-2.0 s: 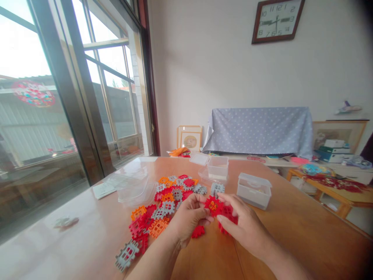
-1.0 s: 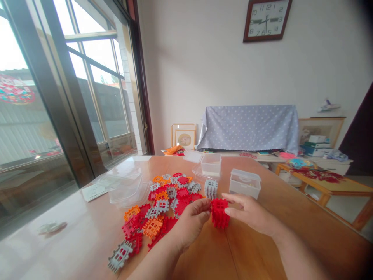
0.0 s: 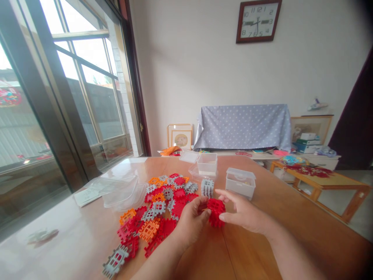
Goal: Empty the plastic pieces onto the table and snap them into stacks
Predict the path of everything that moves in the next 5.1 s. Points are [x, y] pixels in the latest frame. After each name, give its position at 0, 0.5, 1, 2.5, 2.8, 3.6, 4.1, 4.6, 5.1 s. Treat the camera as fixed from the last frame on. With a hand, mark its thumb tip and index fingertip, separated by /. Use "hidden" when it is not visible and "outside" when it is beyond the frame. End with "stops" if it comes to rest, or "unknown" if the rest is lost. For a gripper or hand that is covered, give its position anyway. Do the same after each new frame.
orange plastic lattice piece: [149, 229] [149, 229] [149, 229] [149, 229] [149, 229] [143, 241] [158, 233] [161, 221] [161, 221]
pile of red, grey and orange pieces: [160, 208] [160, 208] [160, 208] [160, 208] [160, 208] [168, 211] [173, 204] [176, 202] [176, 203]
left hand: [215, 211]/[214, 203] [211, 211]/[210, 208] [209, 208]/[210, 207] [210, 214]/[209, 199] [197, 205]/[197, 196] [149, 275]/[138, 218] [169, 241]/[156, 204] [158, 205]/[159, 199] [169, 188]/[169, 185]
right hand: [222, 216]/[216, 192] [228, 218]/[231, 215] [228, 215]/[233, 216] [223, 203]/[218, 189] [218, 203]/[215, 191] [214, 206]/[212, 192] [213, 206]/[210, 194] [214, 204]/[211, 195] [215, 202]/[212, 192]

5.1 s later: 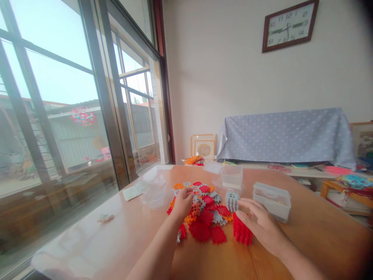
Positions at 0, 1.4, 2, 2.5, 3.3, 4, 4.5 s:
red plastic lattice piece: hidden hidden hidden hidden [187, 195] [204, 198] [223, 207]
pile of red, grey and orange pieces: [201, 209] [199, 205] [199, 205] [198, 207] [194, 198] stops
left hand: [195, 194]/[195, 191] [186, 209]/[190, 199] [187, 198]/[188, 192] [178, 189]/[180, 187] [186, 204]/[186, 206] [200, 201]/[196, 202] [223, 213]/[221, 214]
right hand: [241, 214]/[237, 204] [243, 208]/[239, 203] [244, 209]/[241, 203] [246, 210]/[243, 204] [245, 211]/[244, 205] [255, 204]/[252, 199] [225, 226]/[227, 201]

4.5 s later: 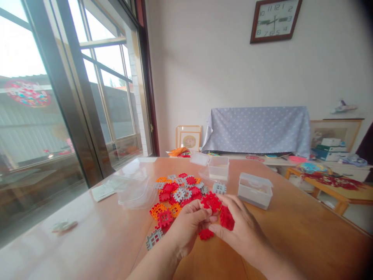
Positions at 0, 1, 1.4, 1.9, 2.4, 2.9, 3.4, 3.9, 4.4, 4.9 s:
red plastic lattice piece: hidden hidden hidden hidden hidden hidden [187, 214] [185, 213] [182, 206] [206, 206]
left hand: [213, 211]/[210, 211] [204, 201]/[207, 208] [198, 198]/[199, 204] [193, 217]/[191, 201] [186, 217]/[189, 211] [179, 202]/[178, 199] [186, 230]/[180, 221] [179, 226]/[179, 222] [175, 200]/[176, 193] [201, 206]/[200, 198]
right hand: [214, 224]/[216, 197] [238, 214]/[233, 200] [237, 216]/[231, 201] [238, 201]/[236, 203] [237, 202]/[235, 202] [238, 202]/[235, 201] [238, 201]/[235, 201] [238, 202]/[235, 202] [237, 202]/[235, 202] [227, 212]/[224, 197]

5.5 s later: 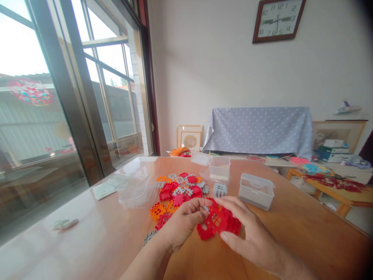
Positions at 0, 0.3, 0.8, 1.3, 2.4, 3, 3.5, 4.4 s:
red plastic lattice piece: [218, 219] [218, 231] hidden hidden hidden hidden hidden hidden
left hand: [211, 214]/[214, 208] [212, 218]/[215, 208] [209, 210]/[208, 203] [208, 210]/[207, 204] [177, 203]/[177, 201] [175, 203]/[174, 201] [175, 213]/[175, 212] [173, 188]/[174, 187]
right hand: [227, 231]/[217, 201] [226, 244]/[215, 217] [239, 214]/[237, 200] [238, 214]/[236, 197] [236, 207]/[242, 218] [236, 207]/[237, 213] [235, 207]/[236, 215] [269, 190]/[243, 195]

